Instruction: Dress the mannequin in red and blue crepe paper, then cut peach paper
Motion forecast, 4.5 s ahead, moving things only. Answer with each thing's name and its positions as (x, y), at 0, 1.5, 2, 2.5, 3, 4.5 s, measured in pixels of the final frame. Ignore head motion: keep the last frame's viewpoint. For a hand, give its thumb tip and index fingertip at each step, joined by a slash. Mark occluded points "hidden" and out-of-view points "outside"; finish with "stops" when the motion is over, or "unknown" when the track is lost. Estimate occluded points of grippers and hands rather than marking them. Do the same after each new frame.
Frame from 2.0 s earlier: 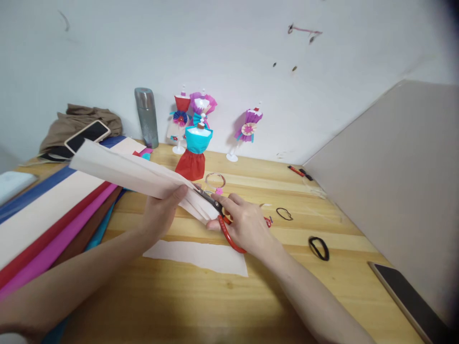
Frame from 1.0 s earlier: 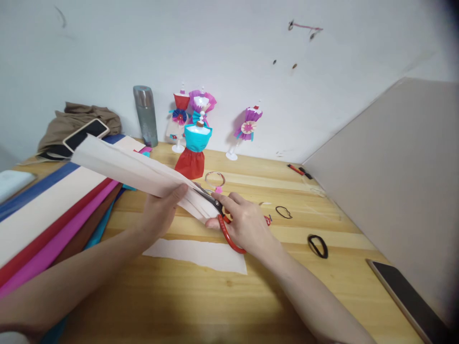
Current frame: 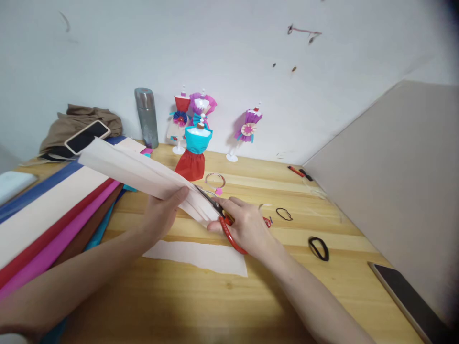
folded peach crepe paper: (152, 178) (167, 182) (167, 182) (167, 181) (167, 179) (171, 183)
scissors with red and yellow handles: (222, 213) (221, 213) (220, 213) (220, 212) (235, 223) (236, 223)
left hand: (191, 187)/(184, 183) (191, 182)/(188, 181) (191, 184)/(189, 181) (187, 182)/(183, 179) (184, 177)/(180, 175) (186, 181)/(183, 178)
right hand: (204, 224)/(209, 199) (203, 223)/(211, 194) (202, 223)/(210, 198) (203, 222)/(210, 197) (237, 233)/(227, 238) (234, 232)/(220, 233)

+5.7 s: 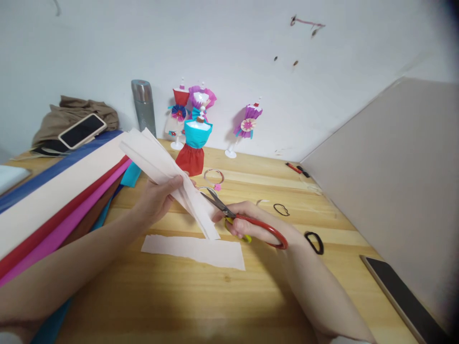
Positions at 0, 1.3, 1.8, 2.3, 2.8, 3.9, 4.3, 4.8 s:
folded peach crepe paper: (171, 179) (175, 183) (172, 179) (161, 169) (160, 167) (145, 155) (141, 154) (140, 154)
scissors with red and yellow handles: (235, 217) (230, 205) (241, 198) (248, 194) (250, 193) (228, 203) stops
left hand: (187, 177)/(184, 176) (194, 186)/(189, 183) (192, 179)/(184, 178) (184, 170)/(175, 167) (182, 168)/(173, 165) (168, 153)/(157, 149) (165, 154)/(153, 144) (165, 153)/(153, 145)
right hand: (233, 224)/(216, 226) (211, 210)/(209, 193) (217, 204)/(220, 190) (225, 198)/(228, 185) (227, 197)/(229, 184) (211, 213)/(215, 184) (211, 210)/(217, 187) (209, 211)/(217, 188)

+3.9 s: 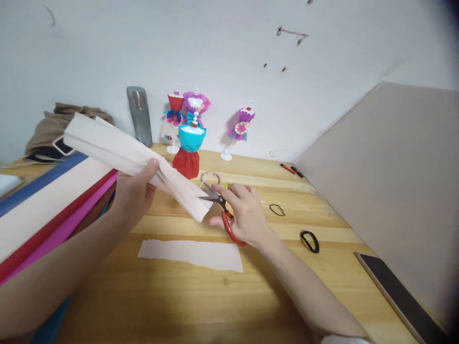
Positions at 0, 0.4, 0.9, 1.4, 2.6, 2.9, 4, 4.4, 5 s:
right hand: (207, 216)/(211, 187) (207, 213)/(212, 190) (205, 214)/(213, 190) (205, 217)/(213, 192) (205, 216)/(211, 193) (205, 219)/(211, 195) (204, 219)/(211, 194) (206, 223)/(212, 194) (206, 218)/(207, 206)

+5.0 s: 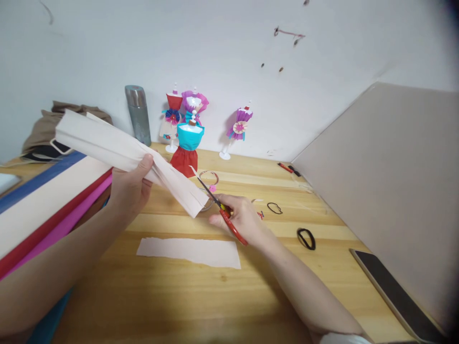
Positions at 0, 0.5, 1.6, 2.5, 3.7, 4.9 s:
folded peach crepe paper: (134, 157) (129, 155) (127, 154) (151, 169) (173, 191) (175, 199)
left hand: (158, 155)/(148, 146) (153, 151)/(143, 142) (154, 152)/(145, 144) (168, 163)/(159, 160) (188, 191)/(187, 185) (197, 201)/(190, 193)
right hand: (204, 215)/(205, 203) (204, 218)/(209, 191) (203, 219)/(209, 196) (209, 209)/(209, 204) (203, 220)/(206, 207) (200, 220)/(200, 209)

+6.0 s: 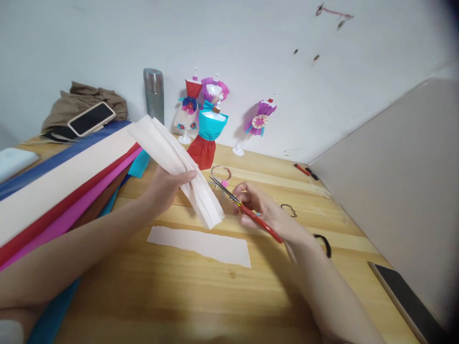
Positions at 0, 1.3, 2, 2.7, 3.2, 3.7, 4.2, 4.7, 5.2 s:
folded peach crepe paper: (179, 167) (181, 166) (185, 171) (189, 175) stops
left hand: (201, 172)/(193, 162) (203, 169)/(198, 163) (204, 172)/(201, 168) (208, 181)/(208, 173) (209, 181)/(215, 180) (209, 182)/(208, 175) (210, 183)/(216, 183) (209, 184)/(216, 181) (205, 178)/(211, 180)
right hand: (233, 222)/(235, 199) (256, 202)/(225, 223) (252, 203)/(228, 221) (254, 204)/(224, 222) (255, 205)/(223, 223) (256, 203)/(223, 221) (254, 202)/(219, 220) (253, 204)/(219, 222) (252, 207)/(226, 226)

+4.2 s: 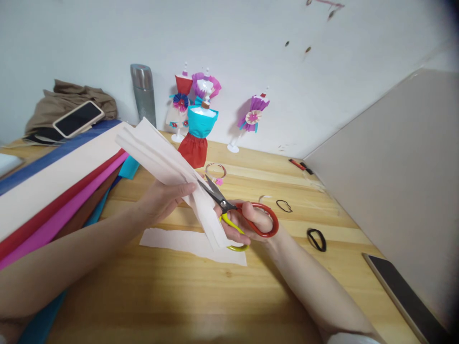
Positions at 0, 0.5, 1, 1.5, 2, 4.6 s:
left hand: (199, 183)/(207, 182) (199, 184)/(207, 181) (195, 178)/(202, 180) (200, 184)/(208, 196) (203, 186)/(210, 209) (200, 192)/(200, 194)
right hand: (246, 201)/(211, 221) (245, 203)/(211, 223) (243, 206)/(218, 227) (248, 204)/(212, 223) (243, 206)/(211, 228) (240, 209)/(206, 227)

